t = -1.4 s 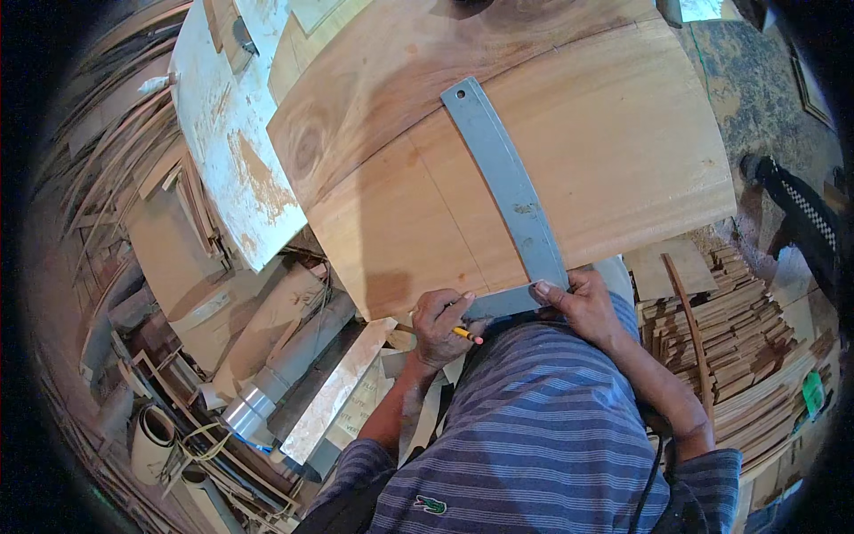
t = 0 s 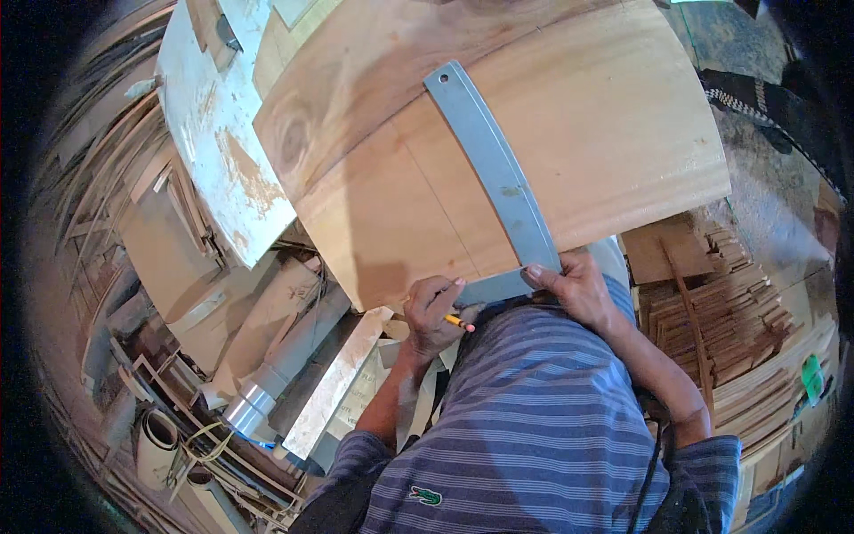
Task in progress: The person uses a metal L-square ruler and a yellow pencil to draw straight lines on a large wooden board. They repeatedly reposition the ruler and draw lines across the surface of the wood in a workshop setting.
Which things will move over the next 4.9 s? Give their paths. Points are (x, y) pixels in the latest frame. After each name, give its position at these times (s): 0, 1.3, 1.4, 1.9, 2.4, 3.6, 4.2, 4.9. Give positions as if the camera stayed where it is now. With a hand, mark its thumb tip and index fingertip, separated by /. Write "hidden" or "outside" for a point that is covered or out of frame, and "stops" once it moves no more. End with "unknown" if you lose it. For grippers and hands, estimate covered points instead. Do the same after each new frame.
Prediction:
yellow pencil: (450, 319) (450, 315) (450, 315) (453, 310) (456, 309) (457, 303) stops
right hand: (531, 269)/(529, 275) (530, 265)/(535, 273) (528, 263)/(533, 272) (531, 260)/(530, 256) (532, 262)/(530, 258) (532, 256)/(529, 259) (535, 253)/(532, 259) (537, 277)/(535, 266)

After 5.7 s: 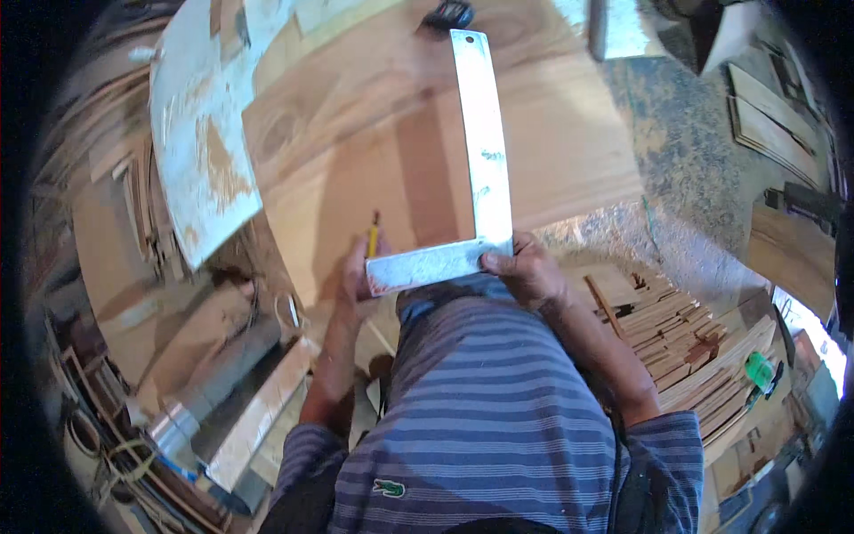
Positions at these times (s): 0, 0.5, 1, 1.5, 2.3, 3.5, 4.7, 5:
metal L-square ruler: (488, 163) (539, 140) (655, 201) (701, 237) (713, 224) (695, 172) (658, 160) (671, 159)
yellow pencil: (372, 239) (475, 227) (556, 258) (626, 288) (661, 297) (677, 316) hidden hidden
left hand: (379, 251)/(380, 233) (482, 230)/(485, 233) (589, 233)/(582, 251) (655, 257)/(648, 248) (697, 209)/(696, 202) (690, 180)/(680, 174) (648, 168)/(646, 164) (665, 164)/(662, 161)
right hand: (485, 256)/(474, 247) (500, 234)/(494, 213) (599, 250)/(592, 232) (663, 267)/(665, 252) (669, 270)/(659, 272) (681, 289)/(678, 292) (653, 275)/(652, 275) (655, 275)/(654, 274)

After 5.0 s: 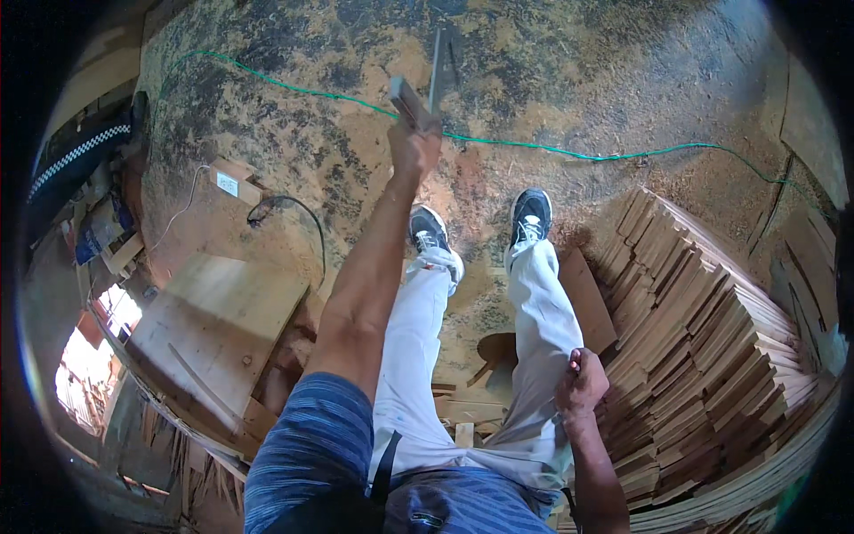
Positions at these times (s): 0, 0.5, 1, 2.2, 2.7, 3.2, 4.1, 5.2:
metal L-square ruler: (432, 87) (434, 94) (354, 153) outside (313, 512) (317, 493) (315, 495) (322, 489)
yellow pencil: hidden hidden (583, 394) outside outside (372, 514) (384, 523) (367, 518)
left hand: (436, 119)/(427, 119) (430, 130)/(422, 135) (329, 244)/(335, 221) outside (362, 516)/(359, 510) (358, 513)/(355, 504) (400, 525)/(397, 519) (376, 523)/(356, 514)
right hand: (577, 356)/(576, 355) (577, 353)/(579, 354) (547, 354)/(547, 348) outside outside/(348, 533) (366, 518)/(380, 509) (360, 516)/(366, 515) (358, 511)/(356, 502)

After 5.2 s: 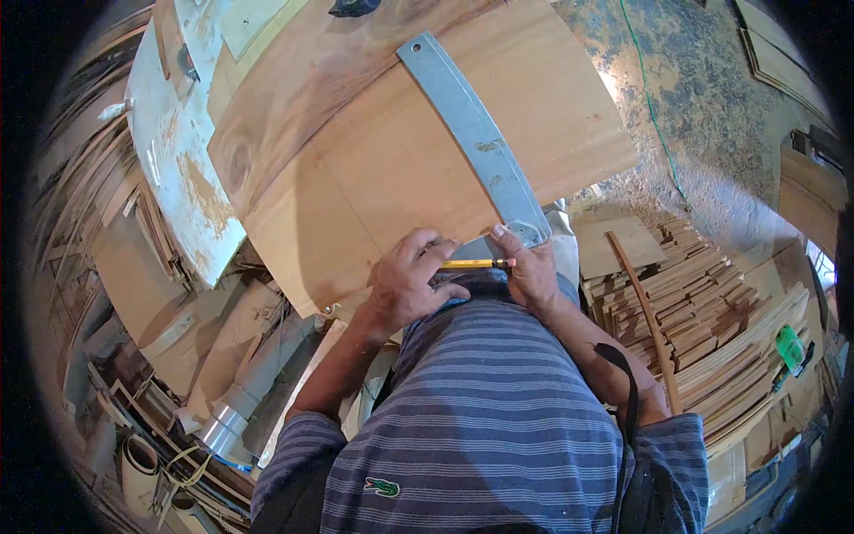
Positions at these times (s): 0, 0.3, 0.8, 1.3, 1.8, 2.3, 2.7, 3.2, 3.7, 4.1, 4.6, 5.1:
metal L-square ruler: (486, 147) (471, 155) (465, 158) (460, 163) (460, 164) (464, 182) (468, 179) (464, 174) (453, 168) (451, 168) (453, 171) (448, 166)
yellow pencil: (470, 263) (456, 276) (451, 279) (444, 280) (428, 272) (436, 137) (504, 147) (501, 131) (438, 46) (403, 11) (441, 45) (556, 244)
left hand: (462, 290)/(455, 244) (441, 286)/(439, 252) (433, 286)/(431, 256) (434, 290)/(429, 262) (430, 280)/(417, 256) (473, 160)/(476, 164) (520, 182)/(507, 182) (513, 163)/(497, 164) (458, 68)/(435, 77) (419, 29)/(404, 32) (442, 61)/(429, 63) (525, 241)/(529, 232)
right hand: (496, 230)/(496, 216) (477, 238)/(477, 232) (462, 253)/(465, 243) (458, 249)/(459, 250) (457, 253)/(458, 246) (452, 249)/(458, 236) (452, 250)/(456, 231) (451, 249)/(455, 234) (456, 254)/(457, 242) (454, 253)/(457, 240) (451, 252)/(454, 244) (456, 255)/(458, 234)

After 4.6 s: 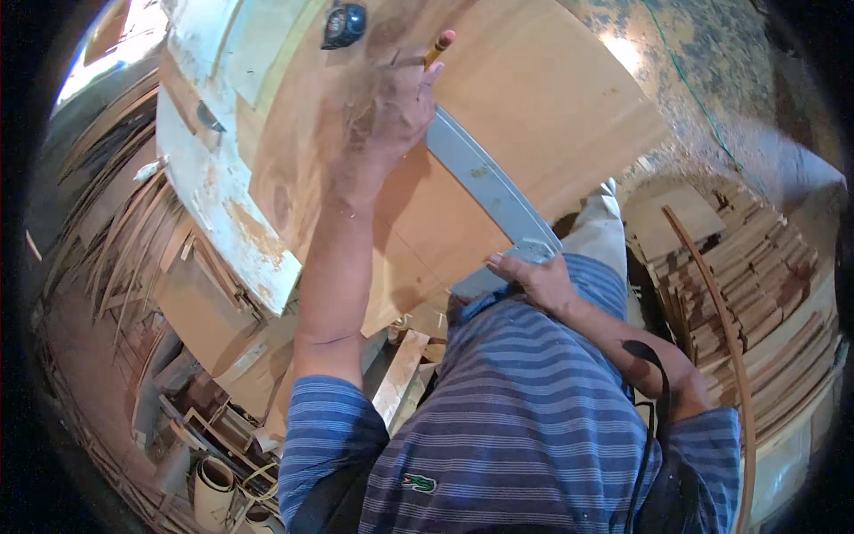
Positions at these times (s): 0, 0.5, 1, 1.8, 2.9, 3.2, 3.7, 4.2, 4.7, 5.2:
metal L-square ruler: (484, 178) (480, 172) (475, 178) (528, 151) (521, 138) stops
yellow pencil: (432, 56) (596, 239) (391, 228) (550, 246) stops
left hand: (438, 72)/(427, 77) (564, 240)/(566, 230) (409, 213)/(423, 194) (572, 231)/(576, 257) (566, 214)/(573, 234) (565, 216)/(574, 229) (566, 213)/(575, 228) (568, 211)/(579, 217) stops
right hand: (496, 260)/(499, 251) (504, 260)/(503, 239) (501, 273)/(504, 250) (607, 212)/(603, 200) (609, 184)/(555, 176) stops

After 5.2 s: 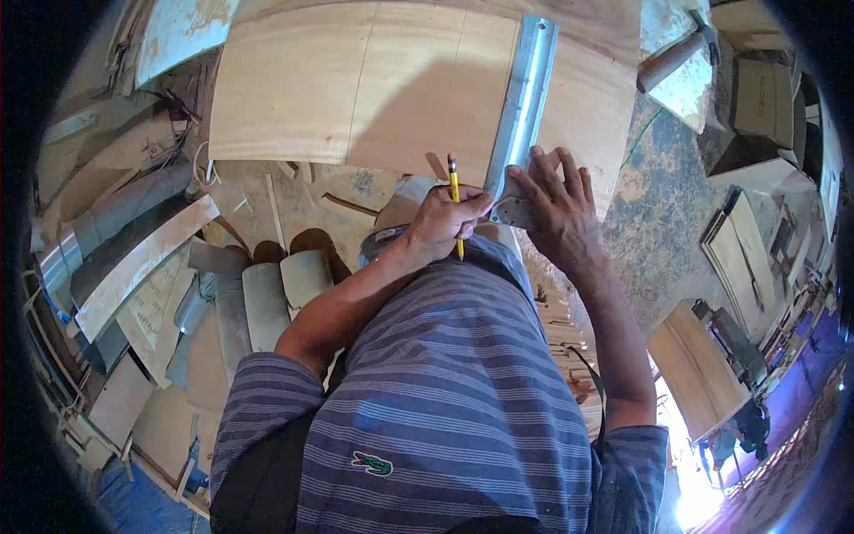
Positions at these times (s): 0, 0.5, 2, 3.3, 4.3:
metal L-square ruler: (518, 128) (517, 127) (574, 156) (629, 214) (614, 203)
yellow pencil: (456, 206) (457, 206) (531, 197) (627, 207) (607, 198)
left hand: (489, 196)/(489, 209) (490, 197)/(491, 209) (544, 278)/(549, 206) (618, 213)/(619, 211) (605, 210)/(609, 202)
right hand: (534, 210)/(516, 168) (532, 210)/(516, 168) (530, 239)/(567, 203) (490, 261)/(504, 269) (492, 266)/(511, 272)

